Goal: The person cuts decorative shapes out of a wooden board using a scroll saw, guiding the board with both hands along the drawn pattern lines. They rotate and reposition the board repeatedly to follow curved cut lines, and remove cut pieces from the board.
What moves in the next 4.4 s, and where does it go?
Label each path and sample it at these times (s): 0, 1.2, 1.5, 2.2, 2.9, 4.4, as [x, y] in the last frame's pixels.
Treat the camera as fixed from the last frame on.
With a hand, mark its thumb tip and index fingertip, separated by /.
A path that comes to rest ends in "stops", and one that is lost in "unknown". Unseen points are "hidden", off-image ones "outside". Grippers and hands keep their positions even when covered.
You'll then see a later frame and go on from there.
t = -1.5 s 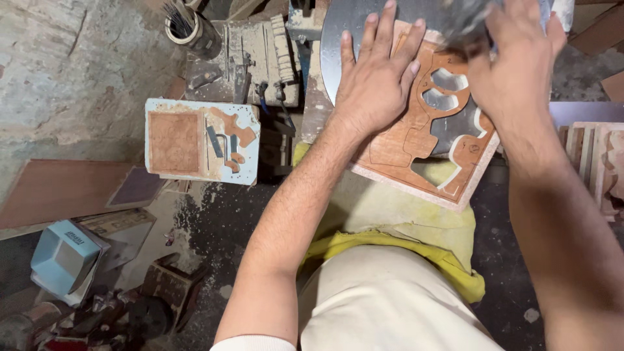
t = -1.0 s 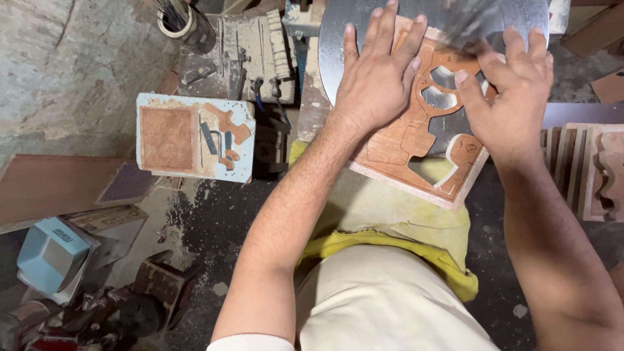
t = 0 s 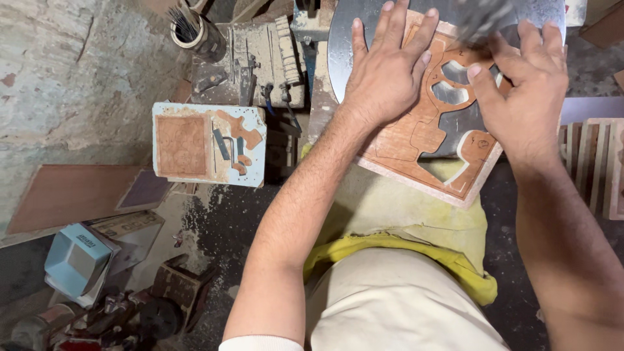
wooden board with cut-out pattern: [444, 107] [459, 92] [462, 90] [467, 82] [470, 76] [470, 81]
left hand: [426, 57]/[434, 14] [405, 61]/[405, 17] [403, 64]/[398, 21] [407, 63]/[396, 20] [410, 49]/[402, 6] [414, 48]/[417, 1]
right hand: [483, 81]/[495, 47] [479, 43]/[481, 30] [476, 33]/[477, 24] [472, 26]/[468, 11] [484, 17]/[489, 3] [496, 27]/[496, 10]

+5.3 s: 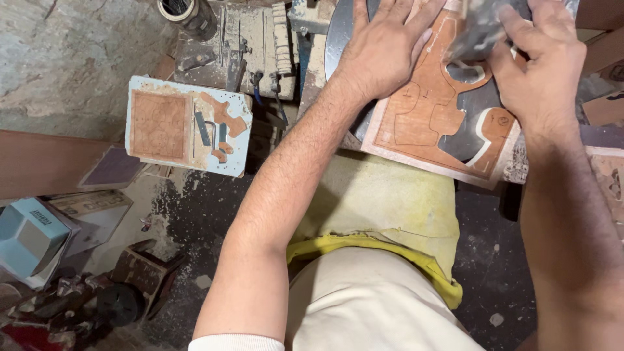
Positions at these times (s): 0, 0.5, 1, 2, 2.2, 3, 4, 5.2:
wooden board with cut-out pattern: [456, 88] [459, 90] [455, 87] [453, 85] [451, 83] [443, 77] [446, 69] [441, 73]
left hand: [425, 35]/outside [398, 117]/[388, 78] [391, 98]/[389, 61] [388, 74]/[398, 40] [386, 67]/[399, 33] [389, 49]/[406, 20] [399, 33]/[413, 10] [401, 46]/[425, 17]
right hand: [507, 54]/[504, 26] [505, 58]/[508, 36] [500, 62]/[512, 35] [496, 75]/[525, 46] [493, 77]/[524, 43] [491, 87]/[530, 54] [497, 90]/[536, 58] [492, 83]/[517, 47]

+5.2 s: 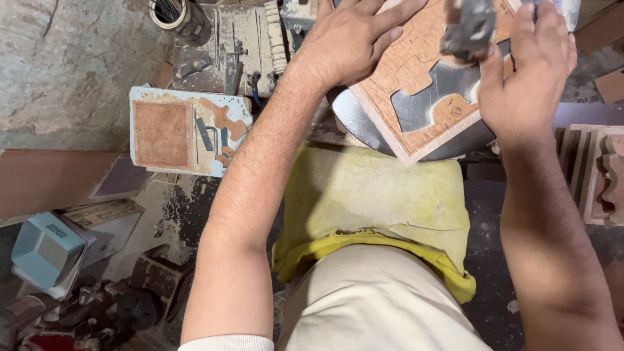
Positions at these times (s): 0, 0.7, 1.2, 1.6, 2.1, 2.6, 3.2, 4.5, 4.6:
wooden board with cut-out pattern: [439, 57] [441, 58] [435, 53] [440, 44] [439, 45] [435, 45] [437, 40] [433, 32] [435, 33]
left hand: [396, 31]/outside [398, 39]/[421, 8] [402, 54]/[424, 20] [402, 55]/[420, 15] [403, 61]/[414, 19] [403, 69]/[410, 25] [402, 56]/[415, 13] [396, 37]/outside [396, 40]/outside
right hand: [493, 63]/[517, 22] [500, 47]/[498, 33] [497, 19]/[493, 5] [485, 68]/[517, 25] [436, 141]/[492, 81] [457, 138]/[501, 70] [460, 126]/[506, 55] [445, 115]/[501, 66] [445, 110]/[504, 58]

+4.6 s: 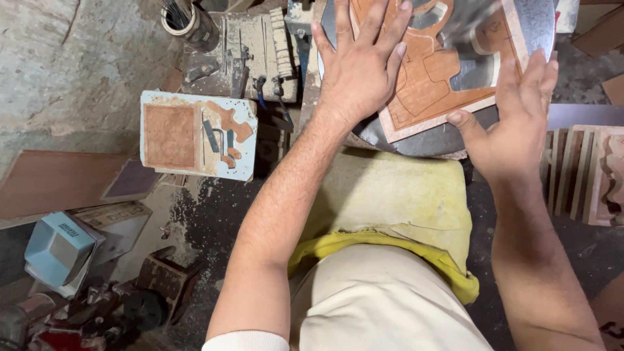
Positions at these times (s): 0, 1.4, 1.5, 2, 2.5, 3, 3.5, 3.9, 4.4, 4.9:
wooden board with cut-out pattern: [439, 42] [434, 49] [435, 50] [432, 50] [435, 46] [439, 45] [444, 45] [454, 47] [459, 45] [459, 42]
left hand: [401, 49]/[408, 8] [405, 117]/[398, 52] [407, 123]/[398, 57] [429, 127]/[404, 67] [434, 124]/[406, 66] [421, 117]/[406, 53] [404, 107]/[412, 35] [394, 93]/[416, 30] [394, 65]/[423, 15] [414, 88]/[400, 41]
right hand: [450, 117]/[509, 66] [497, 84]/[505, 14] [505, 82]/[504, 7] [510, 57]/[506, 39] [514, 47]/[502, 19] [512, 69]/[511, 13] [508, 98]/[537, 36] [478, 123]/[530, 49] [459, 126]/[529, 63] [449, 132]/[525, 73]

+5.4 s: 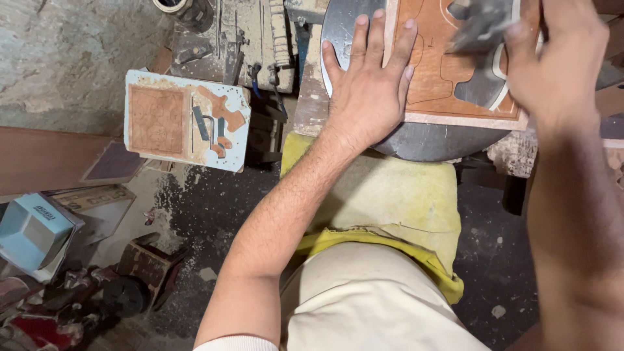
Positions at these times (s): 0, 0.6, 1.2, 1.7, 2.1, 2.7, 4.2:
wooden board with cut-out pattern: [460, 35] [462, 37] [466, 34] [473, 39] [470, 35] [470, 36] [475, 24]
left hand: [406, 72]/[410, 24] [405, 67]/[412, 19] [411, 58]/[420, 12] [416, 80]/[415, 30] [416, 68]/[417, 19] [414, 57]/[422, 9] [419, 49]/[413, 1]
right hand: [526, 26]/[529, 12] [532, 14]/[524, 12] [542, 8]/[532, 2] [540, 2]/[538, 1] outside/[540, 1] [548, 2]/outside [560, 3]/outside

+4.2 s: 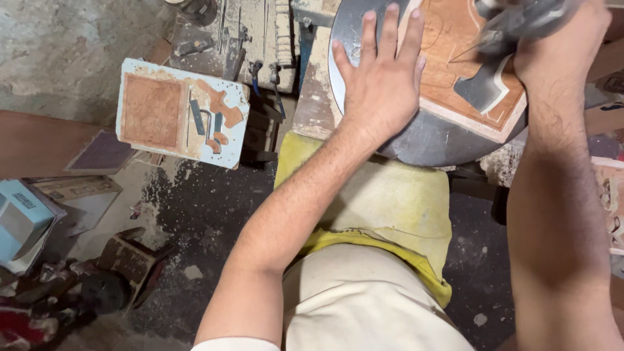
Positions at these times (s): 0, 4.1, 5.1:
wooden board with cut-out pattern: [473, 37] [480, 69] [464, 54]
left hand: [419, 58]/[416, 10] [424, 33]/[431, 12] [399, 50]/[412, 10]
right hand: [553, 24]/[544, 12] [485, 138]/[545, 93] [445, 136]/[502, 101]

